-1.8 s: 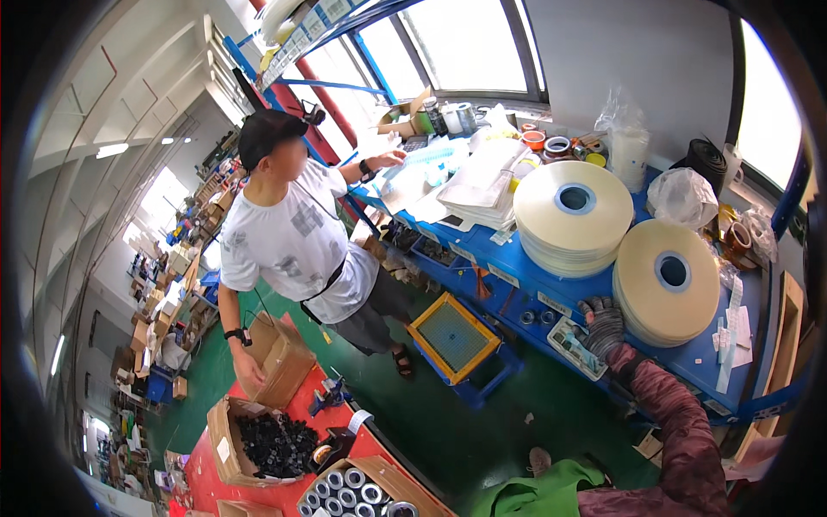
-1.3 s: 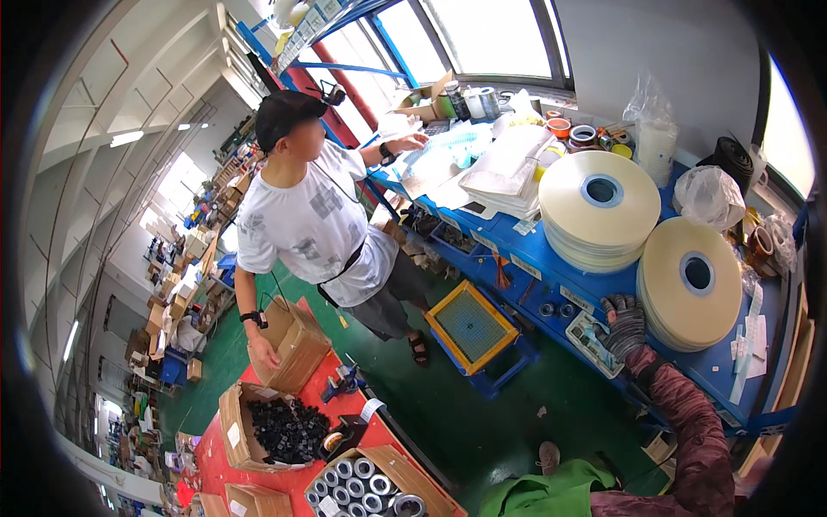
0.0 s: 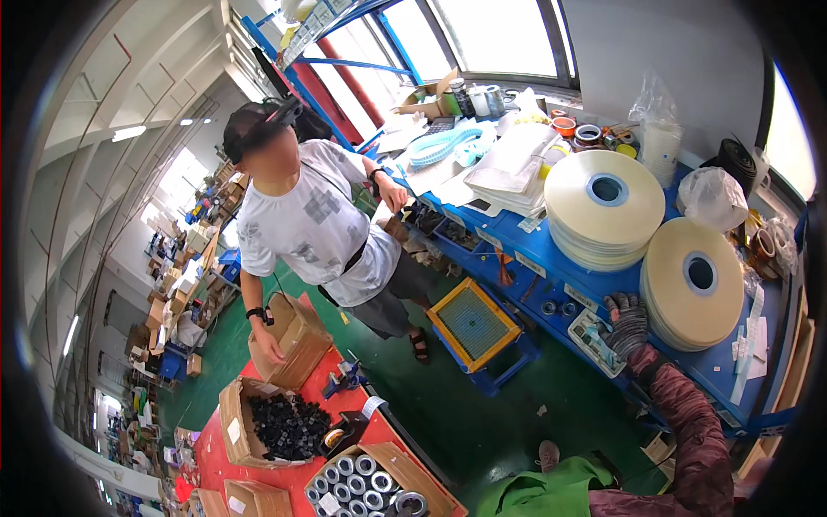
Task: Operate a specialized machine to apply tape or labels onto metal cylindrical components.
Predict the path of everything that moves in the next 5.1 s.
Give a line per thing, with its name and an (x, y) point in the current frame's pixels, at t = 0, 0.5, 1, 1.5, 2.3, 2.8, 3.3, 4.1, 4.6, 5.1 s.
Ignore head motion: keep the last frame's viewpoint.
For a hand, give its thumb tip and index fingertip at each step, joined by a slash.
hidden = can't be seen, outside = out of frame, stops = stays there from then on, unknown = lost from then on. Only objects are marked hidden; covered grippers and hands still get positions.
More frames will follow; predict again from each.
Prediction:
left hand: (400, 512)/(400, 511) (406, 514)/(407, 513) (420, 506)/(420, 504) (429, 496)/(429, 494) (435, 490)/(434, 489) (437, 490)/(437, 489) (434, 488)/(435, 487) (416, 502)/(417, 500) (417, 503)/(416, 502) (418, 502)/(418, 494)
right hand: (602, 329)/(609, 299) (603, 328)/(610, 299) (604, 326)/(611, 299) (603, 327)/(610, 299) (603, 327)/(610, 299) (603, 326)/(609, 299) (603, 326)/(611, 300) (604, 326)/(611, 299) (606, 326)/(612, 300) (467, 363)/(457, 340)

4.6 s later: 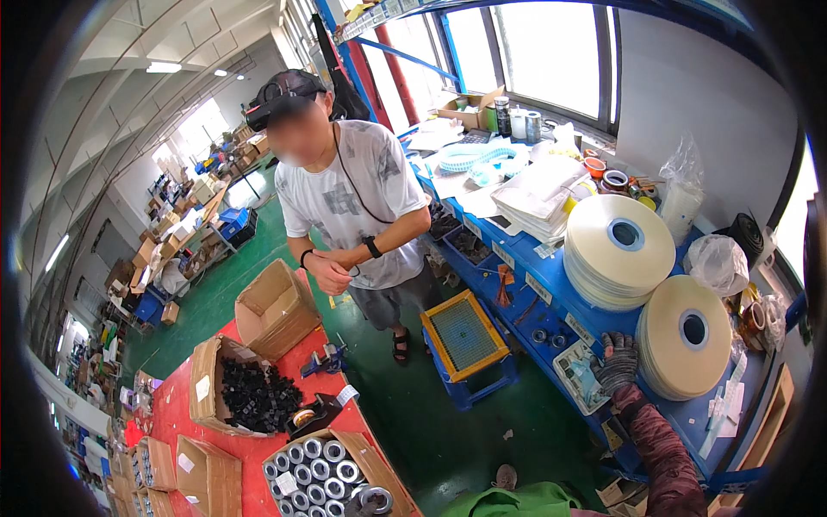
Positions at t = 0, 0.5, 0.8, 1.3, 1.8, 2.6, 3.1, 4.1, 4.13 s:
shiny metal ring core: (375, 500) (383, 492) outside outside outside (527, 378) (497, 337) (485, 320) (484, 321)
left hand: (379, 500)/(379, 498) (381, 498)/(381, 491) outside/(351, 516) outside outside/(408, 505) (520, 384)/(521, 373) (497, 341)/(497, 333) (488, 324)/(491, 316) (488, 324)/(490, 316)
right hand: (596, 360)/(607, 337) (457, 369)/(453, 346) (326, 483)/(309, 466) (314, 490)/(310, 467) (596, 360)/(611, 325) (594, 375)/(609, 347) (518, 168)/(519, 168) (527, 177)/(528, 175) (526, 178)/(528, 176)

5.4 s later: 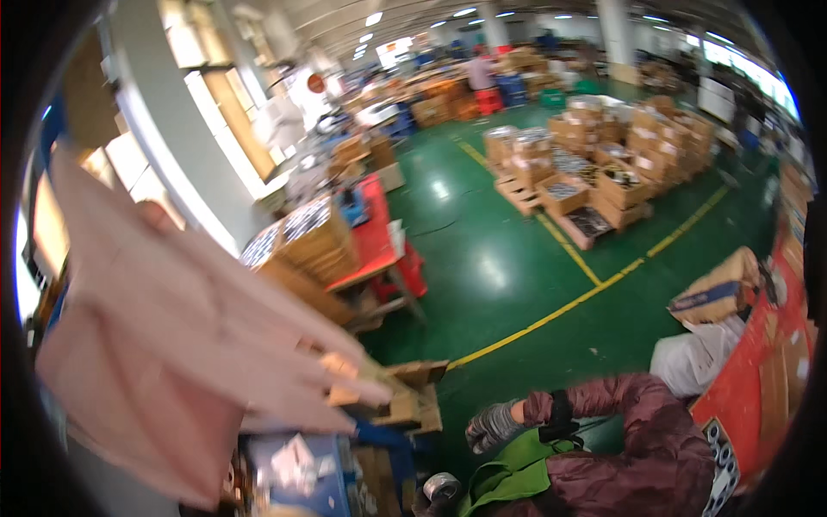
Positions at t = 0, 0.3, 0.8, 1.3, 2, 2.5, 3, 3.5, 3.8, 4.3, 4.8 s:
shiny metal ring core: (442, 487) (469, 389) hidden hidden hidden (584, 259) (553, 180) (506, 163) (494, 162) (439, 157) (411, 147)
left hand: (437, 490)/(432, 477) (500, 394)/(506, 384) (600, 401)/(610, 407) (638, 450)/(642, 458) (666, 395)/(667, 403) (586, 260)/(584, 260) (558, 182)/(550, 181) (510, 166)/(507, 171) (497, 164)/(496, 168) (442, 156)/(440, 158) (414, 145)/(410, 149)
right hand: (480, 454)/(477, 449) (515, 384)/(514, 380) (594, 393)/(596, 395) (611, 452)/(610, 455) (627, 395)/(626, 397) (630, 338)/(630, 343) (596, 205)/(595, 208) (507, 158)/(503, 158) (495, 157)/(493, 157) (465, 153)/(462, 154) (504, 162)/(507, 164)

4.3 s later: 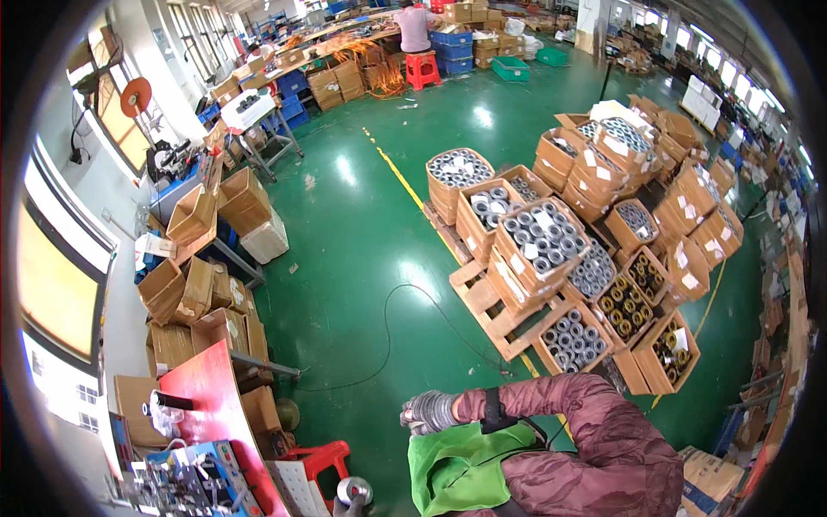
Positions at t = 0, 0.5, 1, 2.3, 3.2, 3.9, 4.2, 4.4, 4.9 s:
shiny metal ring core: (354, 492) (257, 320) (240, 218) (229, 165) (214, 150) (215, 142) stops
left hand: (362, 489)/(352, 477) (263, 323)/(258, 324) (243, 217)/(241, 221) (231, 161)/(229, 167) (215, 147)/(215, 153) (215, 139)/(215, 146) stops
right hand: (414, 430)/(405, 421) (476, 291)/(481, 293) (389, 214)/(393, 214) (272, 129)/(275, 130) (216, 161)/(219, 162) (219, 168)/(221, 168) (215, 169)/(217, 169) (213, 169)/(214, 169) (212, 162)/(213, 162)

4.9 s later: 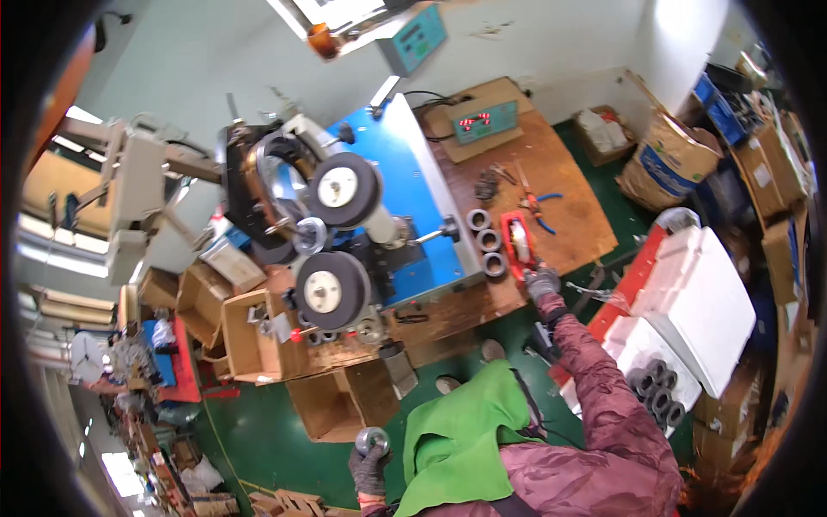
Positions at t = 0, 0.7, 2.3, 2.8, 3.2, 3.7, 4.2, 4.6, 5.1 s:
shiny metal ring core: (372, 442) (377, 426) (391, 399) (324, 393) hidden hidden hidden hidden hidden
left hand: (379, 448)/(369, 438) (384, 435)/(375, 426) (400, 416)/(387, 398) (326, 408)/(325, 388) (268, 346)/(268, 350) (276, 338)/(277, 341) (318, 307)/(320, 307) (292, 337)/(295, 336) (257, 356)/(261, 353)
right hand: (526, 273)/(536, 264) (532, 284)/(541, 280) (400, 398)/(397, 381) (442, 382)/(452, 366) (505, 390)/(511, 388) (475, 414)/(494, 409) (504, 436)/(512, 441) (502, 428)/(509, 433) (633, 404)/(648, 408)

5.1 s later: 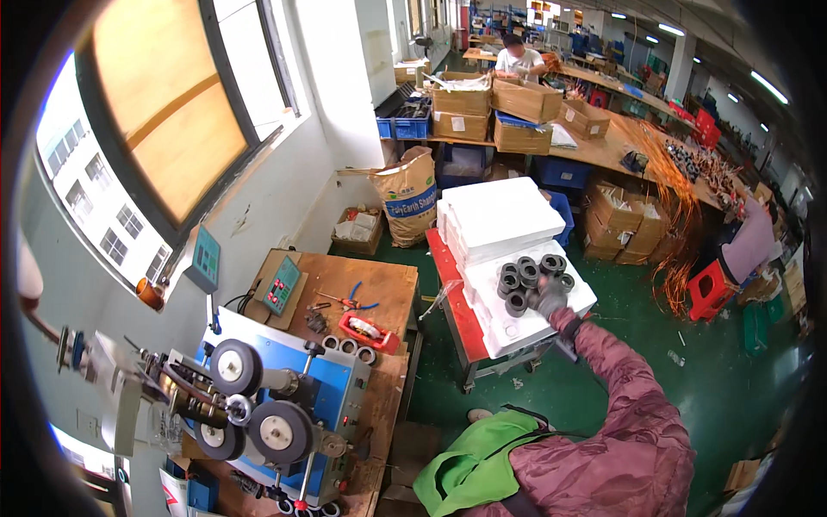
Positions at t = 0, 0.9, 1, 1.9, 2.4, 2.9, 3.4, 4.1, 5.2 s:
black roller on swing arm with red-knob lever: (279, 432) (279, 432) (279, 432) (279, 432) (279, 432) (279, 432) (285, 430) (294, 482) (296, 481)
left hand: outside outside outside (342, 477)/(346, 463) (344, 483)/(353, 470) (344, 487)/(347, 473) (326, 487)/(302, 491) (363, 466)/(354, 454) (274, 416)/(270, 407)
right hand: (527, 298)/(537, 287) (531, 254)/(531, 248) (543, 251)/(544, 246) (524, 277)/(525, 271) (499, 319)/(503, 313) (392, 346)/(392, 335) (277, 393)/(284, 398) (262, 401)/(271, 411) (253, 412)/(249, 404)

